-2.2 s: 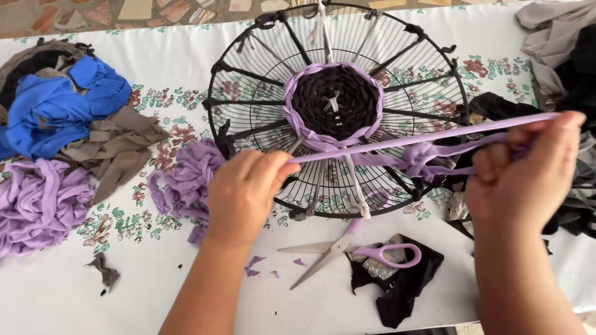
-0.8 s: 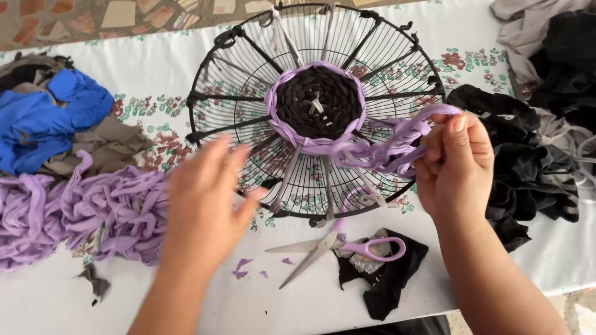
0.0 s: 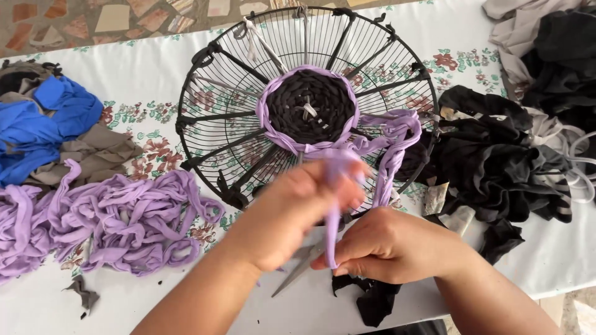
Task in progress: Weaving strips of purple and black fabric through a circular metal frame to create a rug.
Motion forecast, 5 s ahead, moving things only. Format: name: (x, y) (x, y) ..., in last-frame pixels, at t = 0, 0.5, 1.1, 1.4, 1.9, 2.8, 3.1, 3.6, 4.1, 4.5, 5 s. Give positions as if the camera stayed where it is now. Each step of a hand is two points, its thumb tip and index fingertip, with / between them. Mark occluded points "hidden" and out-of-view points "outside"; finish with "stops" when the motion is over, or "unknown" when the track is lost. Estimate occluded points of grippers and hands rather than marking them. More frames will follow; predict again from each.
long purple fabric strip: (372, 163) (311, 189) (319, 189) (319, 183) (333, 188) (332, 188) (338, 197) (336, 191) (335, 190) (336, 192) (330, 201)
left hand: (349, 194)/(374, 184) (189, 103)/(216, 103) (305, 189)/(303, 180) (241, 159)/(241, 147) (320, 200)/(322, 181) (325, 196)/(326, 183) (338, 205)/(329, 198) (329, 202)/(326, 197) (321, 196)/(309, 194) (315, 188)/(305, 187) (333, 211)/(334, 191)
right hand: (342, 271)/(325, 264) (390, 207)/(386, 190) (346, 200)/(339, 200) (357, 193)/(350, 205) (360, 185)/(347, 175) (357, 193)/(343, 176) (366, 175)/(347, 146) (361, 184)/(338, 157) (360, 186)/(361, 181) (361, 187)/(358, 171) (346, 197)/(347, 189)

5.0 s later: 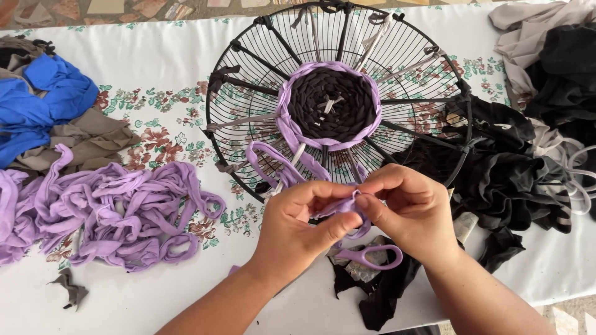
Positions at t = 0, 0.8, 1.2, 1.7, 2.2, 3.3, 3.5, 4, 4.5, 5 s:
long purple fabric strip: (349, 205) (346, 194) (345, 194) (346, 195) (333, 195) (357, 169) (347, 196) (338, 149) (342, 187) (355, 188)
left hand: (353, 215)/(355, 195) (339, 195)/(318, 176) (343, 203)/(323, 190) (341, 199)/(323, 193) (310, 186)/(300, 182) (277, 161)/(265, 154) (318, 188)/(308, 178) (271, 163)/(257, 156) (298, 171)/(284, 162) (338, 197)/(316, 181)
right hand: (364, 201)/(366, 193) (360, 196)/(364, 183) (360, 200)/(360, 190) (356, 201)/(362, 190) (400, 189)/(402, 169) (510, 125)/(518, 130) (377, 181)/(387, 145) (475, 114)/(481, 112) (422, 158)/(419, 153) (347, 205)/(352, 183)

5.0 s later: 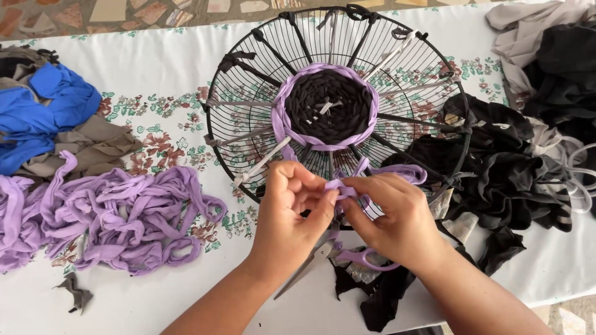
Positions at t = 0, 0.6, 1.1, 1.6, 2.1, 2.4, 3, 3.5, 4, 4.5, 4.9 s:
long purple fabric strip: (349, 186) (357, 172) (379, 159) (348, 187) (381, 172) (345, 184) (377, 179) (388, 174) (389, 174) (373, 172) (363, 183)
left hand: (332, 196)/(310, 180) (306, 177)/(284, 168) (285, 166)/(263, 159) (332, 192)/(335, 183) (309, 174)/(312, 160) (318, 182)/(321, 169) (352, 218)/(355, 193) (323, 185)/(317, 176) (308, 174)/(309, 175) (311, 177)/(310, 175) (339, 206)/(339, 203)
right hand: (343, 203)/(347, 181) (419, 150)/(436, 114) (487, 120)/(482, 129) (353, 195)/(352, 185) (458, 142)/(485, 102) (360, 191)/(359, 177) (367, 205)/(367, 200) (534, 108)/(514, 117) (507, 115)/(497, 126) (363, 191)/(364, 180) (394, 189)/(364, 161)

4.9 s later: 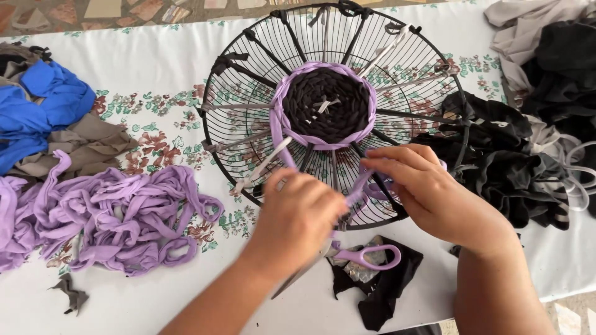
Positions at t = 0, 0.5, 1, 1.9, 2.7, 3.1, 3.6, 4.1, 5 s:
round black wire frame with woven center: (327, 109) (327, 109) (327, 109) (336, 116) (342, 127) (336, 124) (347, 122) (345, 124) (341, 123)
long purple fabric strip: (363, 184) (374, 190) (330, 181) (332, 201) (315, 206) (440, 173) (355, 210) (435, 176) (339, 220)
left hand: (339, 207)/(339, 204) (348, 217)/(345, 210) (315, 185)/(304, 163) (331, 223)/(319, 191) (286, 196)/(291, 152) (281, 190)/(291, 147) (323, 211)/(335, 191) (328, 206)/(329, 184) (336, 244)/(339, 186)
right hand: (394, 190)/(365, 162) (391, 198)/(384, 184) (344, 181)/(342, 159) (339, 203)/(330, 152) (336, 227)/(323, 199) (493, 143)/(482, 141) (346, 218)/(339, 183) (465, 170)/(478, 168) (361, 226)/(336, 169)

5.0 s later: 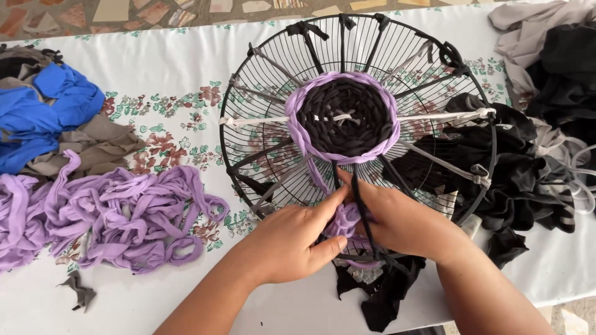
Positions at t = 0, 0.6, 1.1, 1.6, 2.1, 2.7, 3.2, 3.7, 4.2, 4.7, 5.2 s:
round black wire frame with woven center: (347, 124) (348, 124) (357, 120) (353, 120) (348, 118) (345, 121) (349, 117) (347, 129) (329, 126) (331, 126) (324, 125)
long purple fabric strip: (345, 220) (412, 185) (408, 174) (416, 170) (417, 166) (356, 195) (340, 189) (361, 199) (342, 201) (337, 196) (355, 198)
left hand: (342, 243)/(344, 186) (288, 138)/(295, 112) (299, 123)/(294, 73) (353, 172)/(357, 151) (363, 205)/(341, 165) (378, 246)/(371, 221) (330, 231)/(359, 217) (305, 205)/(282, 176) (328, 191)/(298, 176) (329, 232)/(330, 232) (353, 217)/(341, 203)
right hand: (366, 226)/(341, 169) (425, 166)/(402, 161) (428, 159)/(403, 136) (447, 157)/(419, 134) (432, 156)/(439, 132) (420, 194)/(393, 180) (367, 213)/(349, 193) (385, 197)/(361, 187) (380, 205)/(365, 198) (378, 197)/(363, 184) (365, 207)/(356, 193)

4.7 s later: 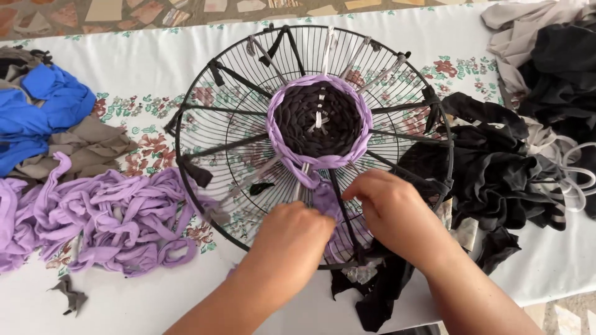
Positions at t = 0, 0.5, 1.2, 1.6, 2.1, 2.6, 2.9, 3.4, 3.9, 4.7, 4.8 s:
round black wire frame with woven center: (318, 130) (310, 130) (319, 138) (324, 143) (325, 138) (324, 141) (326, 142) (322, 140) (315, 124) (321, 121) (322, 112)
long purple fabric strip: (325, 200) (343, 203) (333, 239) (338, 224) (417, 174) (398, 200) (393, 208) (368, 213) (330, 222) (306, 199) (312, 197)
left hand: (317, 237)/(318, 237) (339, 223)/(328, 208) (326, 229)/(316, 209) (337, 253)/(332, 227) (326, 245)/(338, 207) (312, 240)/(325, 205) (310, 235)/(318, 205) (373, 261)/(339, 242) (322, 229)/(319, 201) (284, 178)/(281, 169) (298, 189)/(294, 184)
right hand: (365, 201)/(350, 188) (353, 210)/(344, 197) (330, 254)/(318, 230) (364, 228)/(355, 195) (425, 156)/(414, 152) (410, 179)/(395, 190) (384, 198)/(372, 205) (377, 191)/(372, 181) (331, 214)/(312, 175) (363, 195)/(357, 180) (367, 185)/(360, 170)

